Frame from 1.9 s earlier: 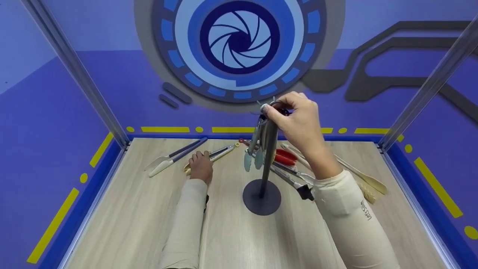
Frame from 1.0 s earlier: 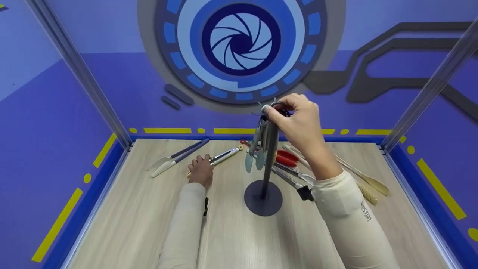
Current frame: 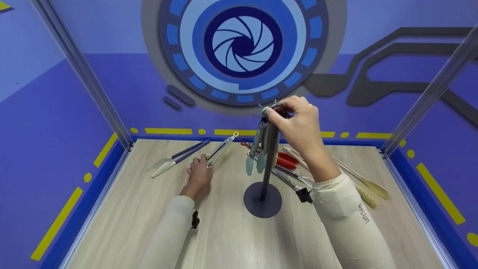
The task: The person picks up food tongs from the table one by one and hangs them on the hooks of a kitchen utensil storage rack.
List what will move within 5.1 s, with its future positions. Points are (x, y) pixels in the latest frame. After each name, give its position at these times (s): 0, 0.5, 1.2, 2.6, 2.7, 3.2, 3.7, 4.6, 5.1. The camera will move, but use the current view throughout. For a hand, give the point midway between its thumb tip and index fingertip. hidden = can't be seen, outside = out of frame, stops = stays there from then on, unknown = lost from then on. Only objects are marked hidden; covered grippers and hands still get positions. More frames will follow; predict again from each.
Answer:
yellow-tipped steel tongs: (214, 156) (218, 156) (224, 157) (232, 150) (232, 150) (235, 151) (238, 152) (250, 152) (252, 153)
left hand: (214, 163) (218, 167) (224, 172) (232, 167) (232, 167) (233, 167) (237, 168) (251, 170) (255, 169)

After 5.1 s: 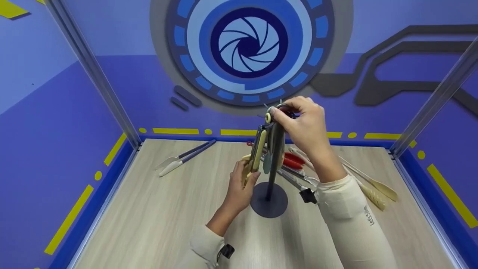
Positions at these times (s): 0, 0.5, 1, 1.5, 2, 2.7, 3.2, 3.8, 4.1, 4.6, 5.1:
yellow-tipped steel tongs: (257, 152) (257, 150) (261, 152) (265, 145) stops
blue tongs with white tips: (184, 156) (184, 156) (184, 156) (184, 156) (184, 156) (184, 156) (184, 156) (185, 156) (185, 157) (188, 164) (187, 166)
left hand: (260, 168) (257, 163) (253, 168) (241, 178) (233, 186) (226, 184) (201, 169) (187, 164) (185, 164) (188, 167) (189, 170)

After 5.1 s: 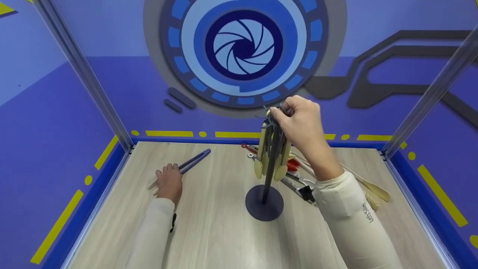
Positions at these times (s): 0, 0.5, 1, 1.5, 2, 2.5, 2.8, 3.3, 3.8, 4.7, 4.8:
blue tongs with white tips: (181, 169) (184, 167) (188, 165) (198, 167) (200, 169) (210, 163) (214, 158) (221, 153) (229, 149) (237, 150) (237, 150)
left hand: (183, 173) (183, 174) (190, 175) (198, 180) (203, 182) (214, 178) (218, 174) (224, 170) (231, 166) (236, 165) (236, 164)

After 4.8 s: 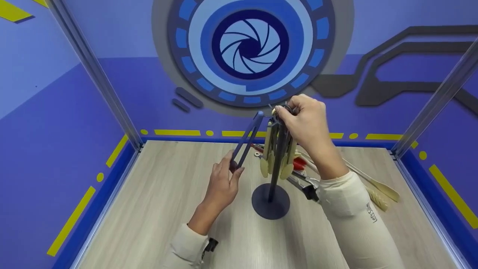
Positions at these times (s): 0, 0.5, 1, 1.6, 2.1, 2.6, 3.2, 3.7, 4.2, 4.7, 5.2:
blue tongs with white tips: (243, 148) (248, 150) (252, 151) (259, 152) (260, 153) (260, 154) (261, 156) (263, 160) stops
left hand: (242, 162) (249, 162) (255, 163) (262, 162) (264, 165) (268, 173) (265, 175) (250, 181) (227, 184) (233, 161) (256, 123)
right hand: (286, 115) (286, 116) (286, 115) (285, 115) (285, 116) (285, 115) (300, 111) (336, 135) (351, 162) (348, 175) (346, 177)

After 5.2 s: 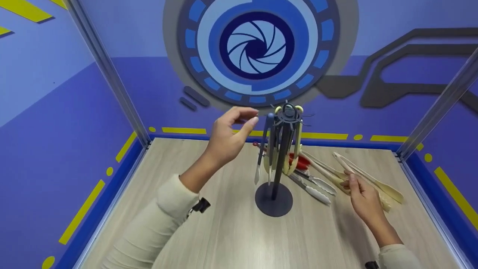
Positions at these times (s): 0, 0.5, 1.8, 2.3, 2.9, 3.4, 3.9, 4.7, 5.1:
left hand: (260, 120) (293, 106) (301, 111) stops
right hand: (348, 176) (345, 176) (340, 179) (341, 181) (318, 183) (296, 177) stops

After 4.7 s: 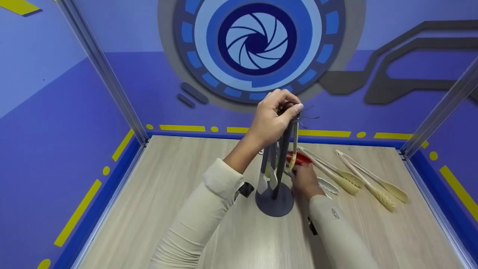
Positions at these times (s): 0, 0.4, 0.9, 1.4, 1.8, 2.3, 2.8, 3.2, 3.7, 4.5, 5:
white-tipped steel tongs: (294, 173) (294, 174) (296, 176) (308, 167) (311, 149) (319, 142) (324, 143) (327, 145) (325, 145) (319, 146) (313, 145)
right hand: (295, 178) (295, 179) (299, 182) (310, 172) (315, 157) (322, 150) (325, 152) (329, 154) (330, 154) (321, 153) (316, 152)

